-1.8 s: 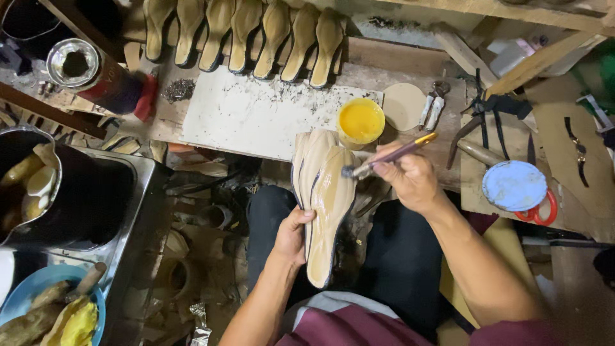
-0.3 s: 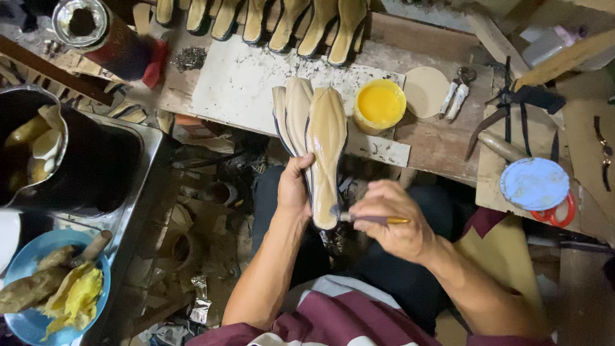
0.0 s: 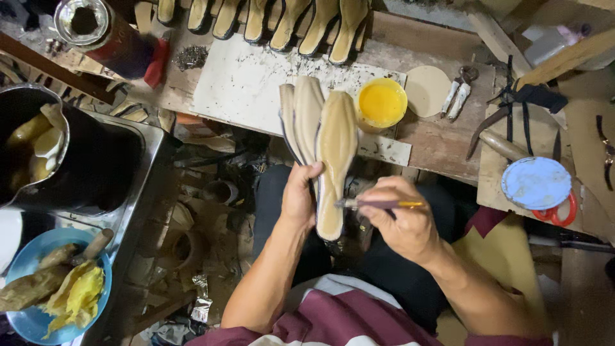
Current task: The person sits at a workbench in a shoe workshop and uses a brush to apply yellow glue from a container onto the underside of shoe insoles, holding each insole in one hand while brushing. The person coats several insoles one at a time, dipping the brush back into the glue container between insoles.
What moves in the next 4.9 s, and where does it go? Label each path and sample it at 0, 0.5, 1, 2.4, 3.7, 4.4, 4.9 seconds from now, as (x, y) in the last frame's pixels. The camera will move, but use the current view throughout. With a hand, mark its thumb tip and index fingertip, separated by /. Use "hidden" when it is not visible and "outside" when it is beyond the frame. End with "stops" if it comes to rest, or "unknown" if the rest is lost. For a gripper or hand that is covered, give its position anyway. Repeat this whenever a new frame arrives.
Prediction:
glue brush with purple and yellow handle: (381, 204) (401, 180) (373, 197) (360, 189) (426, 43) (411, 33) (409, 83)
stack of beige insoles: (306, 144) (320, 160) (305, 152) (298, 144) (279, 172) (279, 169) (311, 191)
single tan insole with dark edge: (334, 163) (345, 183) (333, 168) (330, 167) (398, 26) (376, 27) (376, 27)
left hand: (317, 167)/(324, 144) (328, 187)/(335, 163) (317, 170)/(320, 146) (311, 170)/(318, 146) (282, 178)/(299, 170) (284, 172)/(295, 171) (312, 198)/(320, 187)
right hand: (361, 208)/(365, 197) (382, 173)/(392, 165) (355, 202)/(356, 190) (344, 200)/(345, 184) (401, 53)/(422, 14) (393, 32)/(395, 16) (399, 91)/(406, 87)

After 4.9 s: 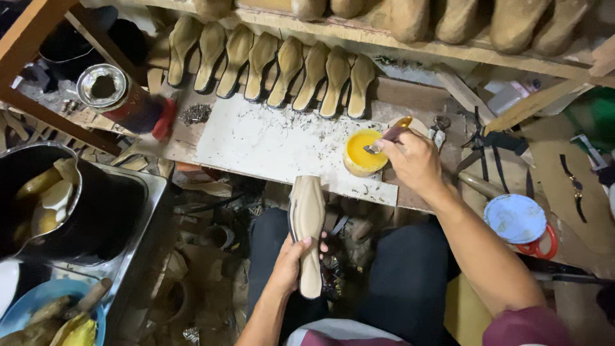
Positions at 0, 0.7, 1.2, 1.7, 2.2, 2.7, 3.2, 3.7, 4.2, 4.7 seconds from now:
glue brush with purple and yellow handle: (388, 136) (386, 159) (371, 186) (344, 236) (340, 257) (395, 145) (399, 146) (383, 178) (385, 183) (395, 160)
stack of beige insoles: (307, 234) (321, 236) (332, 236) (317, 217) (311, 208) (301, 221) (306, 227) (323, 234) (327, 232) (313, 227)
left hand: (308, 240)/(316, 229) (315, 243)/(322, 222) (328, 241)/(334, 217) (306, 219)/(324, 209) (303, 212)/(310, 193) (292, 221)/(305, 206) (295, 234)/(309, 215) (309, 241)/(324, 219) (313, 239)/(325, 214) (302, 230)/(313, 213)
right hand: (380, 143)/(387, 139) (379, 165)/(375, 158) (355, 195)/(357, 187) (335, 248)/(335, 242) (328, 265)/(328, 253) (384, 151)/(389, 147) (389, 153)/(390, 151) (364, 187)/(366, 181) (368, 188)/(369, 183) (375, 171)/(376, 167)

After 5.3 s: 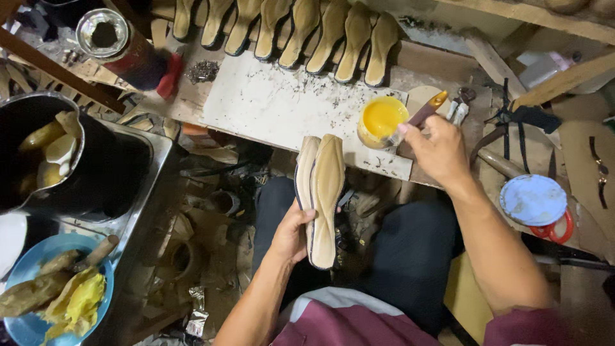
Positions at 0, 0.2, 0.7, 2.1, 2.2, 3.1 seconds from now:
glue brush with purple and yellow handle: (415, 119) (415, 129) (369, 168) (385, 159) (366, 183) (366, 217)
stack of beige insoles: (321, 199) (334, 200) (327, 196) (305, 178) (306, 177) (318, 172)
left hand: (311, 213)/(322, 187) (324, 219)/(333, 190) (321, 211)/(328, 181) (303, 196)/(307, 168) (305, 195)/(309, 166) (313, 196)/(320, 169)
right hand: (403, 129)/(407, 127) (394, 139)/(394, 134) (357, 179)/(355, 174) (378, 162)/(375, 158) (356, 202)/(356, 193) (346, 228)/(348, 219)

